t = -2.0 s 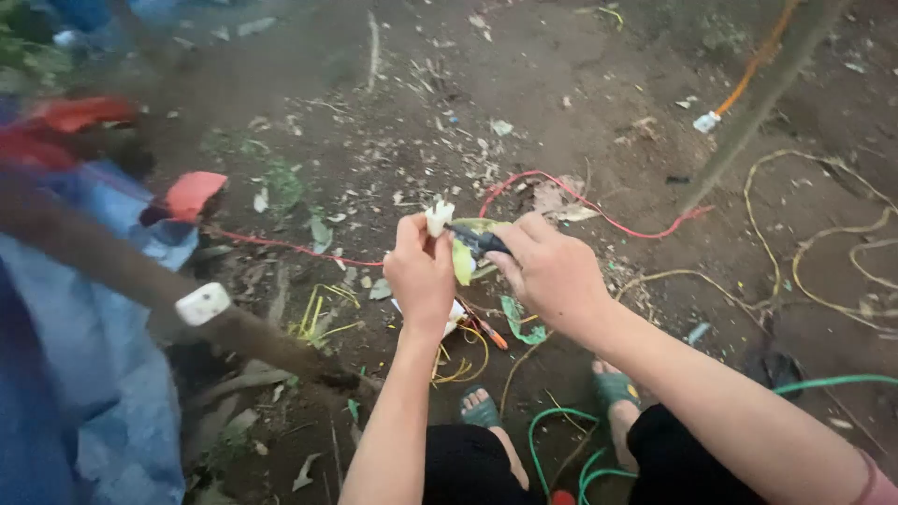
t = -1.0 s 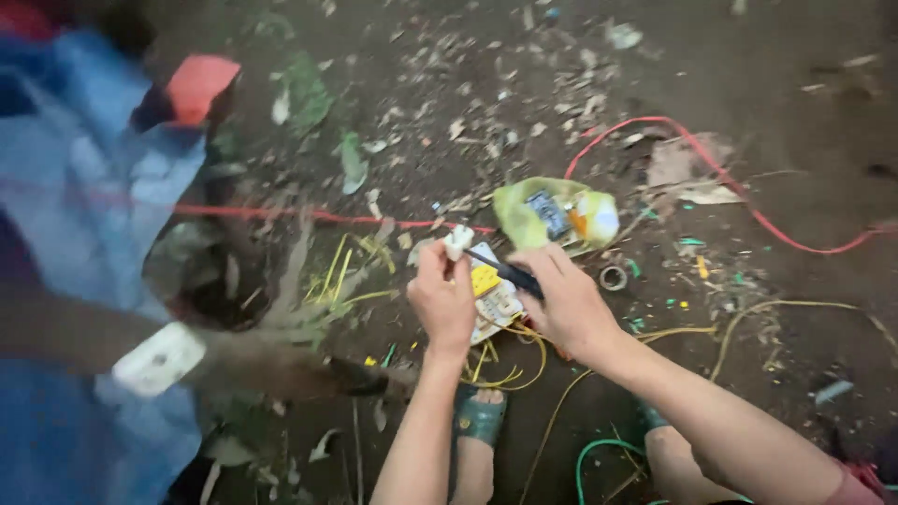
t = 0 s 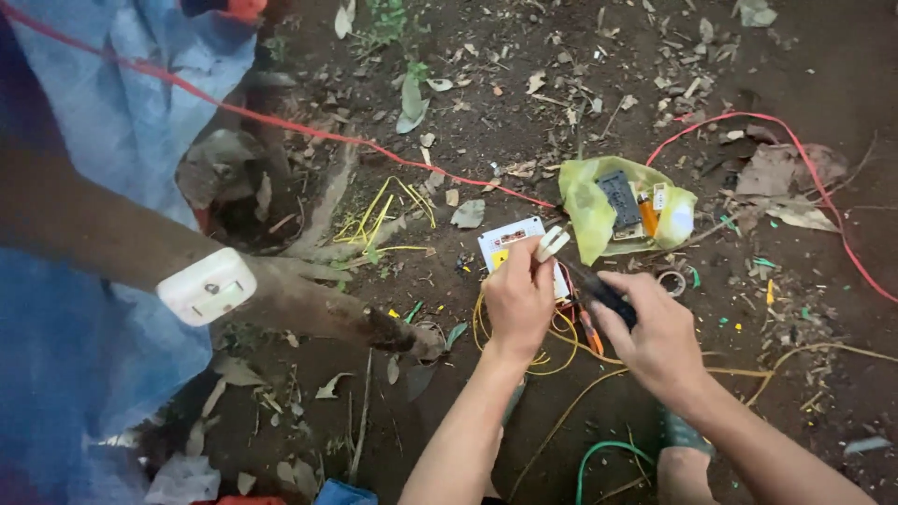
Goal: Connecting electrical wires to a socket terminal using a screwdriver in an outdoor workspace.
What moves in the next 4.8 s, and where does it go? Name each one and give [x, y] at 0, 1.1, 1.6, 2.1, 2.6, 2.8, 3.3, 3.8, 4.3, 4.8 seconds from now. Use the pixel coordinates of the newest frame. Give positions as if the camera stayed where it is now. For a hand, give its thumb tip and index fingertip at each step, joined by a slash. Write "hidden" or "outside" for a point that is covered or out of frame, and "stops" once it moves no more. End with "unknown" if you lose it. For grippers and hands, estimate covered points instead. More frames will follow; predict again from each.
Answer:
white two-pin plug on a yellow cord: [551, 243] [534, 275] [539, 272] [538, 267] [535, 262] [535, 263] [537, 268] [524, 285] [521, 298] [518, 300]
black-handled screwdriver: [600, 290] [603, 303] [584, 300] [585, 293] [598, 286] [594, 288] [598, 296] [642, 249] [637, 262] [637, 262]
left hand: [547, 259]/[543, 248] [543, 289]/[533, 271] [541, 285]/[533, 276] [533, 281]/[530, 270] [534, 278]/[527, 263] [533, 278]/[527, 264] [535, 284]/[529, 268] [530, 300]/[524, 281] [527, 312]/[521, 295] [524, 313]/[520, 298]
right hand: [599, 309]/[601, 278] [597, 324]/[589, 293] [587, 327]/[589, 299] [593, 315]/[579, 299] [598, 305]/[597, 280] [590, 310]/[589, 288] [590, 322]/[589, 291] [642, 262]/[645, 250] [586, 340]/[603, 340] [595, 346]/[605, 355]

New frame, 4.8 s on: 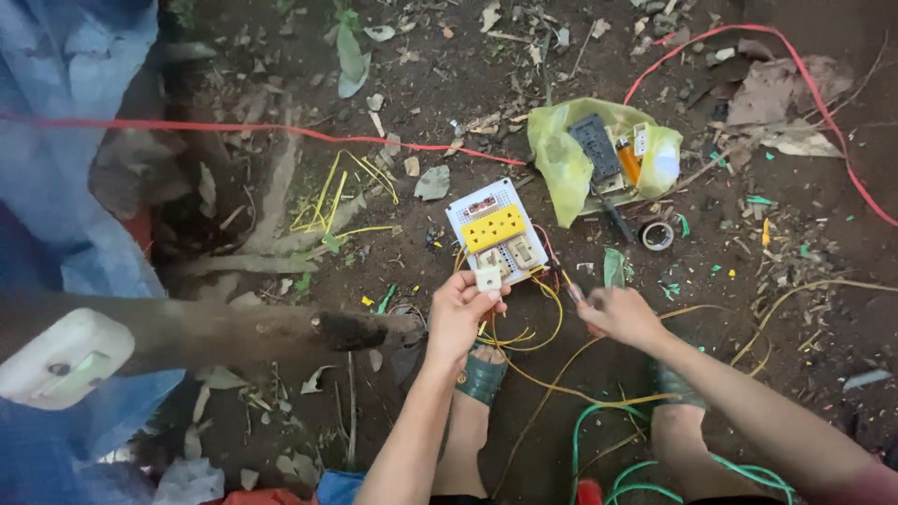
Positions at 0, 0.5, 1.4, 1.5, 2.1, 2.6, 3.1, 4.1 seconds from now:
white two-pin plug on a yellow cord: [488, 279] [530, 292] [540, 293] [539, 292] [541, 291] [540, 288] [538, 286] [546, 296]
orange-handled screwdriver: [575, 293] [627, 346] [621, 341] [620, 340] [628, 339] [620, 334] [614, 330] [599, 329]
left hand: [496, 292]/[491, 276] [537, 308]/[537, 287] [546, 308]/[543, 293] [544, 308]/[542, 292] [545, 307]/[539, 292] [537, 303]/[530, 290] [532, 301]/[527, 290] [540, 310]/[536, 301]
right hand: [579, 311]/[592, 319] [635, 357]/[617, 357] [634, 366]/[620, 348] [636, 369]/[623, 345] [632, 373]/[630, 341] [611, 368]/[614, 332] [612, 357]/[609, 324] [600, 364]/[586, 326]

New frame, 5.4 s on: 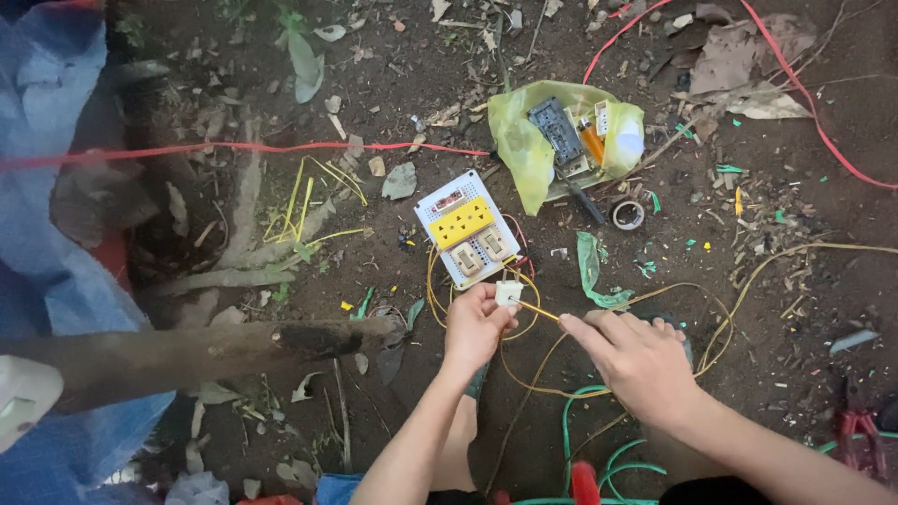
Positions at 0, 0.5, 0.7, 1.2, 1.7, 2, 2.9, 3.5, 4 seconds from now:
left hand: [515, 307]/[512, 296] [499, 307]/[494, 293] [498, 306]/[490, 292] [498, 310]/[497, 297] [503, 307]/[498, 292] [502, 306]/[498, 294] [506, 308]/[506, 295] [500, 311]/[496, 306] [497, 310]/[491, 298]
right hand: [597, 341]/[568, 320] [598, 353]/[555, 323] [575, 338]/[555, 317] [569, 348]/[559, 327] [577, 336]/[554, 320] [560, 342]/[546, 329] [590, 333]/[565, 318] [572, 357]/[549, 336] [566, 344]/[556, 315]

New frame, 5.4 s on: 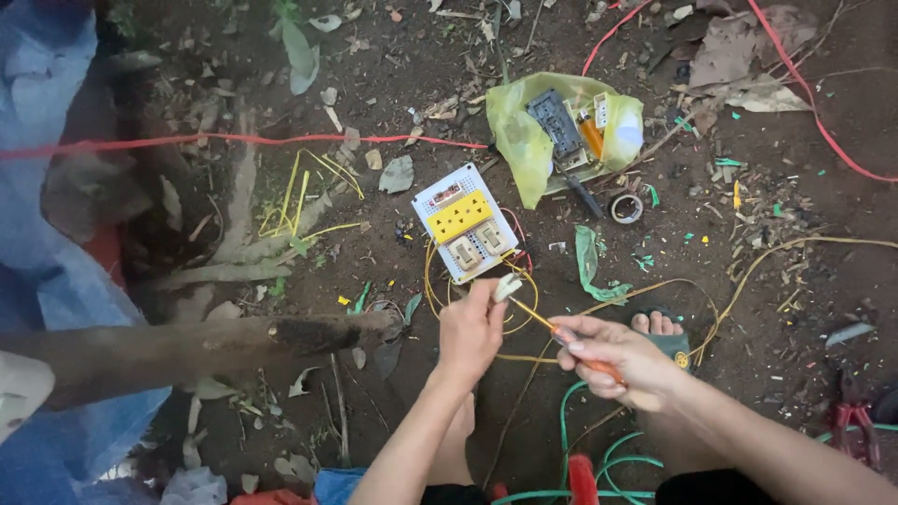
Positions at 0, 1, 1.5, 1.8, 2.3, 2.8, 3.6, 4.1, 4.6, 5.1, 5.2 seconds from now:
white two-pin plug on a yellow cord: [507, 288] [540, 353] [511, 295] [502, 296] [506, 297] [486, 272] [549, 233] [535, 231] [555, 233] [578, 239] [575, 240]
orange-handled screwdriver: [567, 337] [587, 316] [587, 312] [579, 328] [590, 330] [567, 342] outside outside [776, 190] [621, 291] [590, 326]
left hand: [502, 301]/[500, 288] [520, 358]/[522, 351] [518, 314]/[507, 289] [513, 312]/[508, 294] [516, 313]/[509, 299] [499, 281]/[494, 264] [461, 267]/[479, 271] [499, 283]/[506, 283] [529, 274]/[539, 276] [543, 304]/[548, 300] [536, 303]/[540, 300]
right hand: [568, 346]/[549, 326] [588, 338]/[572, 303] [588, 331]/[571, 298] [579, 348]/[563, 320] [575, 350]/[573, 307] [549, 357]/[543, 341] outside [709, 273]/[714, 256] [744, 215]/[738, 203] [602, 307]/[591, 293] [579, 346]/[565, 330]

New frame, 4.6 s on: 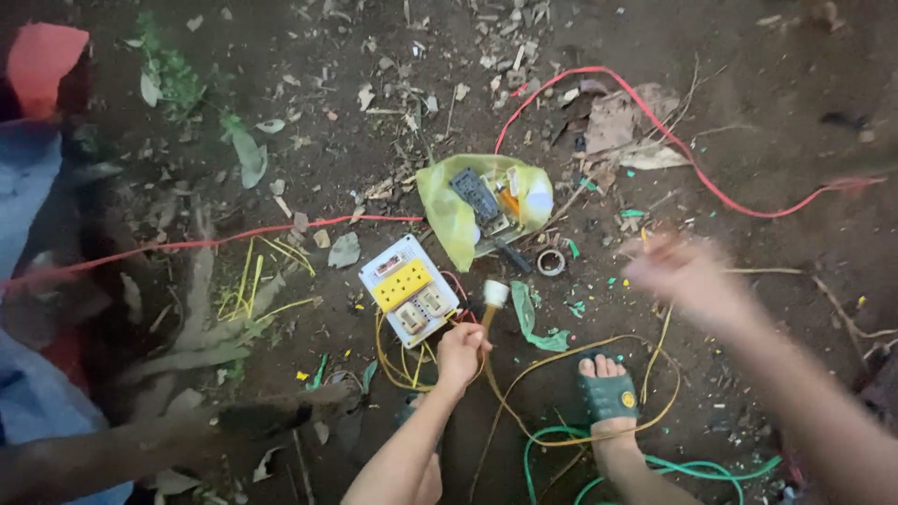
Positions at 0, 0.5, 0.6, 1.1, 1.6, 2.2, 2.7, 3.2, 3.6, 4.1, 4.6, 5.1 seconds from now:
white two-pin plug on a yellow cord: [495, 293] [512, 299] [510, 300] [512, 298] [487, 353] [490, 379] [504, 382] [504, 383] [502, 387] [499, 410] [504, 419] [502, 410]
orange-handled screwdriver: [652, 248] [558, 343] [538, 379] [510, 299] [502, 361] [534, 339] [550, 364] [554, 358] [546, 376] [538, 382] [542, 387] [540, 371]
green plastic scrap: [530, 320] [530, 320] [530, 320] [530, 320] [493, 341] [537, 386] [575, 208] stops
left hand: [476, 335]/[486, 336] [486, 365]/[492, 360] [481, 364]/[485, 360] [485, 374]/[486, 365] [494, 383]/[478, 340] [501, 403]/[509, 379] [517, 403]/[501, 374] [514, 401]/[496, 370] [504, 399]/[497, 391] [509, 426]/[498, 418] [512, 438]/[507, 422] [512, 435]/[504, 415]
right hand: [631, 272]/[627, 260] [541, 362]/[534, 348] [528, 401]/[517, 386] [523, 296]/[528, 294] [511, 355]/[502, 355] [516, 362]/[510, 350] [524, 392]/[518, 374] [522, 374]/[523, 378] [517, 399]/[513, 382] [514, 405]/[507, 390] [511, 414]/[515, 413] [510, 414]/[512, 393]

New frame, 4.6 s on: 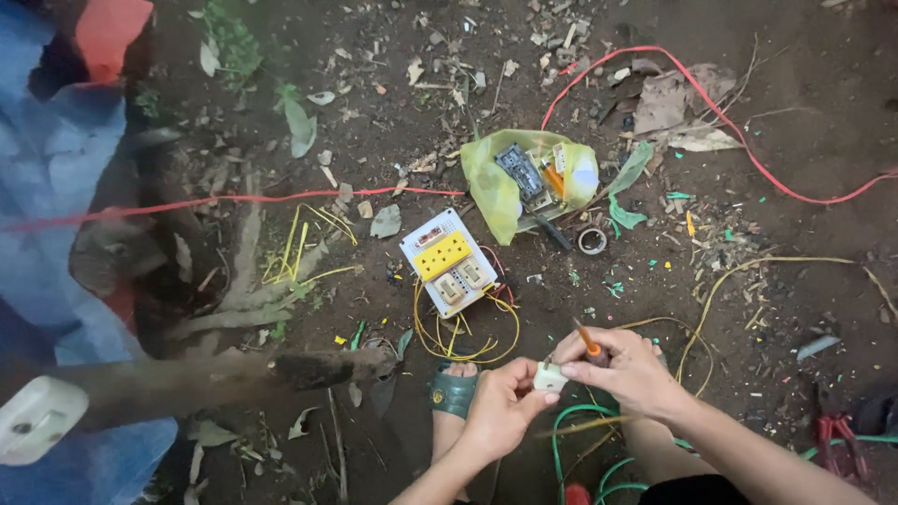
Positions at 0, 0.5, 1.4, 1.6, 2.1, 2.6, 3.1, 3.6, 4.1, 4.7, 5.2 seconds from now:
white two-pin plug on a yellow cord: [550, 377] [546, 371] [539, 403] [540, 405] [532, 368] [486, 342] stops
orange-handled screwdriver: [592, 346] [586, 335] [588, 452] [588, 457] [571, 343] [554, 369] [540, 364] [538, 367] [543, 374] [540, 378] [551, 369]
left hand: [557, 396]/[551, 382] [556, 394]/[549, 376] [526, 400]/[510, 410] [516, 416]/[513, 413] [534, 386]/[540, 368] [494, 355]/[494, 344] [494, 357]/[492, 346] [492, 356]/[482, 354] [483, 356]/[477, 348] [479, 355]/[476, 344] [488, 354]/[489, 343]
right hand: [560, 370]/[563, 371] [555, 375]/[556, 355] [570, 423]/[555, 413] [570, 428]/[553, 419] [550, 377]/[542, 338] [568, 387]/[552, 357] [565, 377]/[546, 359] [554, 389]/[536, 368] [545, 388]/[532, 366] [538, 386]/[523, 372] [561, 388]/[543, 356]

